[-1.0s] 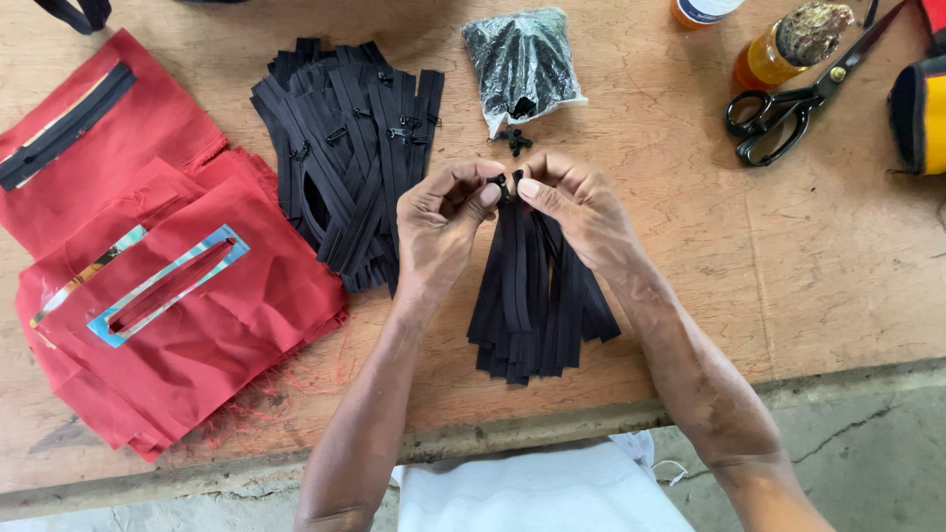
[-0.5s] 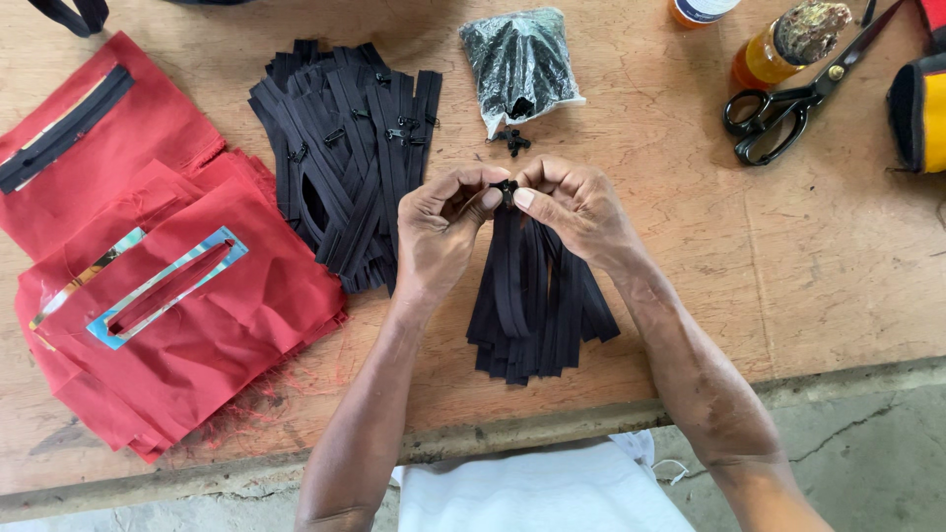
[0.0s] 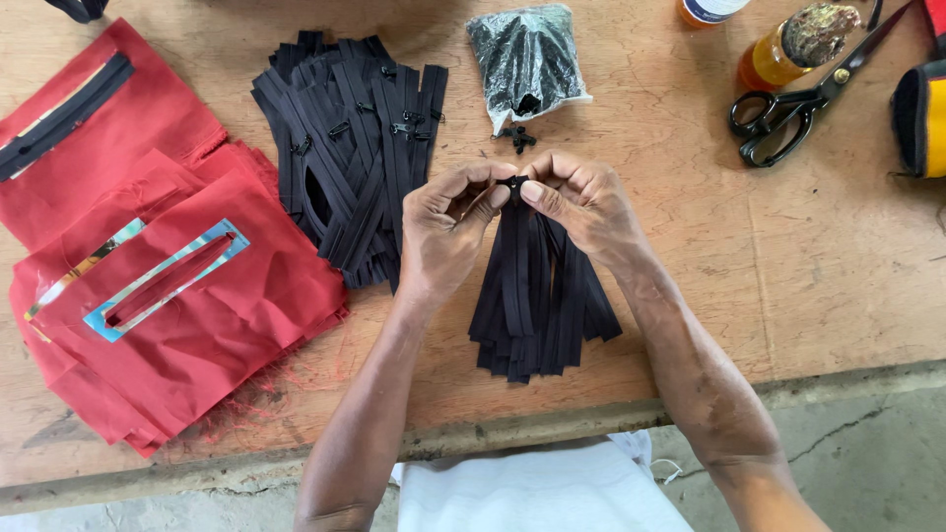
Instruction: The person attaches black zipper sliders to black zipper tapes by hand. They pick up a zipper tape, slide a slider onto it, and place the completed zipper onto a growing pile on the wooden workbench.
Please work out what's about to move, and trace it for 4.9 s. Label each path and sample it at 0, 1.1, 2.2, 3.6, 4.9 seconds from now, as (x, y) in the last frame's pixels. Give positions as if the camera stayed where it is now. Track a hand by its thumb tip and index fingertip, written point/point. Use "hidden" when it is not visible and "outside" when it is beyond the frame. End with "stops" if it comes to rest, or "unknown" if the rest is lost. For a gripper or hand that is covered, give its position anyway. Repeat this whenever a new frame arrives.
small black zipper slider: (514, 188) (516, 187) (517, 189) (517, 189) (492, 205)
left hand: (505, 194)/(508, 169) (508, 195)/(511, 168) (509, 196)/(513, 171) (511, 196)/(513, 175) (487, 177)/(490, 186)
right hand: (527, 190)/(522, 188) (530, 189)/(527, 189) (528, 189)/(526, 188) (528, 191)/(528, 191) (494, 216)/(502, 192)

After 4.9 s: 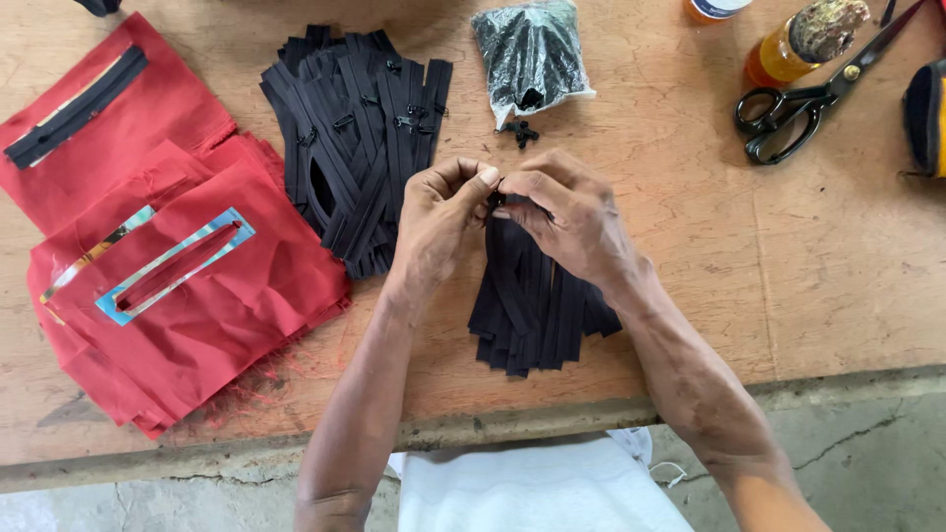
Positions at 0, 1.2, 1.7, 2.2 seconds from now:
black zipper tape: (504, 263) (520, 236) (530, 238) (506, 256)
small black zipper slider: (497, 199) (524, 181) (525, 187) (507, 212)
left hand: (493, 172)/(496, 181) (526, 222)/(528, 164) (513, 190)/(529, 171) (500, 186)/(503, 183)
right hand: (498, 211)/(506, 187) (530, 173)/(534, 173) (530, 184)/(532, 182) (507, 212)/(507, 206)

